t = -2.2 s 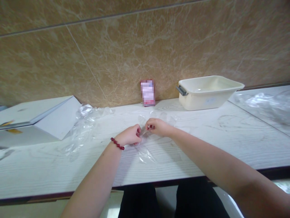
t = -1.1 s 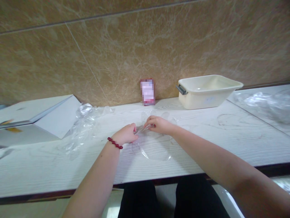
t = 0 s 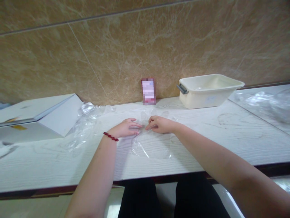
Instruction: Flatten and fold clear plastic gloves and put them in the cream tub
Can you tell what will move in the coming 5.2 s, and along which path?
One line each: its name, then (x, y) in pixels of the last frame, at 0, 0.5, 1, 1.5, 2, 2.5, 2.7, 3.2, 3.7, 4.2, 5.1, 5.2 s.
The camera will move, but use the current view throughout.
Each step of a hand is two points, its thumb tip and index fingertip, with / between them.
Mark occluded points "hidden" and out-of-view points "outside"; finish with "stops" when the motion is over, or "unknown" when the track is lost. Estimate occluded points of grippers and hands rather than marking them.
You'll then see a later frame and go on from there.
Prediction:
clear plastic glove: (153, 137) (153, 137) (153, 137) (152, 137) (152, 137) (153, 137) (153, 137) (156, 135) (156, 135) (160, 133) stops
left hand: (139, 133)/(141, 127) (137, 140)/(140, 128) unknown
right hand: (154, 128)/(146, 130) (153, 130)/(147, 132) (155, 126)/(151, 129) (152, 129)/(148, 127) (153, 132)/(149, 127) (155, 130)/(151, 126) (156, 123)/(154, 120) (175, 115)/(177, 114) (174, 118)/(174, 118) (165, 119)/(165, 118) (164, 123)/(160, 117) (165, 123)/(160, 117)

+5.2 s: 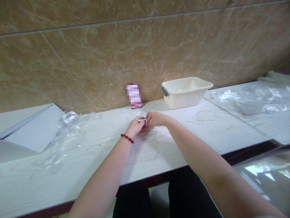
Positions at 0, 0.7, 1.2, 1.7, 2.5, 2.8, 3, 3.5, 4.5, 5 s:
clear plastic glove: (147, 136) (147, 134) (147, 134) (147, 134) (147, 133) (147, 132) (146, 133) (145, 132) (140, 142) (134, 158)
left hand: (147, 120)/(146, 119) (144, 126)/(144, 120) (143, 125)/(142, 119) (142, 125)/(141, 120) (151, 138)/(150, 130) (151, 138)/(150, 129) (150, 137)/(149, 130) (142, 128)/(142, 125) (124, 159)/(127, 160) (117, 199)/(123, 193)
right hand: (150, 125)/(145, 120) (158, 121)/(153, 121) (156, 131)/(152, 125) (157, 133)/(152, 125) (157, 133)/(152, 126) (156, 132)/(152, 126) (156, 132)/(152, 126) (156, 133)/(153, 126) (158, 172)/(153, 152) (156, 168)/(145, 155)

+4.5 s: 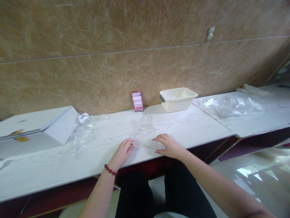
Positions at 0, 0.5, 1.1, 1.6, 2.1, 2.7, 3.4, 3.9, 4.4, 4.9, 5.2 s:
clear plastic glove: (144, 134) (141, 144) (142, 145) (140, 138) (139, 136) (139, 135) (139, 135) (140, 135) stops
left hand: (133, 146)/(135, 147) (133, 164)/(136, 162) (132, 157)/(135, 155) (130, 137)/(131, 137) (132, 132)/(130, 134) (128, 138)/(123, 136) (129, 134)/(126, 131) (127, 139)/(125, 136) (130, 143)/(126, 139) (133, 141)/(129, 139) (133, 142)/(131, 140)
right hand: (157, 152)/(153, 141) (155, 151)/(147, 144) (154, 150)/(147, 150) (148, 132)/(148, 133) (148, 130)/(149, 130) (148, 130)/(148, 129) (147, 131)/(148, 129) (149, 127)/(151, 125) (154, 133)/(156, 130) (153, 135)/(153, 132) (152, 137)/(152, 133)

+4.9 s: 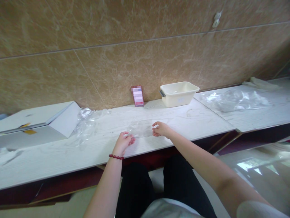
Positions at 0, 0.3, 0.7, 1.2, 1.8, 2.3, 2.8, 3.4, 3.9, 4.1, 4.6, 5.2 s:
clear plastic glove: (141, 129) (141, 129) (141, 129) (141, 129) (136, 129) (136, 130) (137, 128) (136, 126) (138, 128) (138, 127) (141, 127) (144, 128)
left hand: (133, 135)/(129, 133) (133, 136)/(131, 134) (127, 129)/(125, 127) (131, 127)/(128, 124) (132, 134)/(129, 130) (129, 138)/(129, 132) (130, 127)/(128, 124) (129, 129)/(130, 125) (140, 126)/(143, 122) (143, 126)/(144, 121) (139, 132)/(137, 122) (139, 132)/(136, 121)
right hand: (152, 129)/(152, 127) (152, 131)/(152, 128) (153, 119)/(154, 121) (151, 121)/(151, 121) (142, 131)/(139, 130) (141, 137)/(139, 129) (143, 131)/(143, 125) (136, 130)/(136, 123) (138, 132)/(138, 125) (138, 133)/(138, 123) (143, 132)/(145, 122) (152, 137)/(153, 137)

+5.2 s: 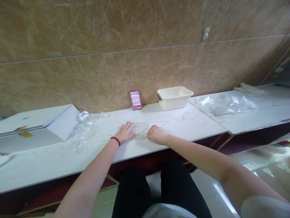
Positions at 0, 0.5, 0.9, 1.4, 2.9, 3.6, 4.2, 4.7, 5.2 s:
clear plastic glove: (141, 131) (143, 129) (139, 121) (136, 121) (139, 118) (139, 120) (138, 123) stops
left hand: (136, 134)/(134, 124) (141, 133)/(143, 129) (133, 118)/(137, 116) (132, 119)/(135, 115) (134, 119)/(133, 116) (135, 121)/(133, 117) (138, 123)/(137, 119) (135, 121)/(133, 117) (149, 123)/(149, 114)
right hand: (149, 139)/(150, 139) (148, 129)/(146, 127) (150, 116)/(145, 118) (142, 117)/(139, 117) (144, 113)/(145, 110) (145, 114)/(145, 112) (140, 124)/(138, 120) (140, 124)/(139, 119) (142, 126)/(139, 119)

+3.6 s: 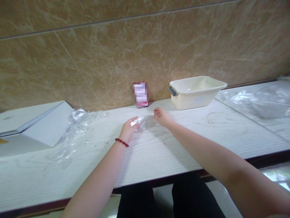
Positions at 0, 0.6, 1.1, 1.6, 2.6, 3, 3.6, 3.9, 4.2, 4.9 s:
left hand: (140, 124)/(138, 117) (144, 126)/(142, 120) (140, 124)/(137, 118) (159, 129)/(160, 116) (147, 126)/(146, 120) (146, 127)/(142, 121) (135, 126)/(133, 123) (136, 125)/(134, 121) (138, 125)/(136, 124) (142, 122)/(139, 115)
right hand: (154, 115)/(153, 111) (147, 128)/(144, 122) (146, 129)/(145, 120) (149, 130)/(145, 121) (149, 126)/(147, 119) (151, 124)/(149, 118) (155, 121)/(155, 115) (155, 120)/(155, 113) (156, 118)/(154, 114) (149, 125)/(147, 118)

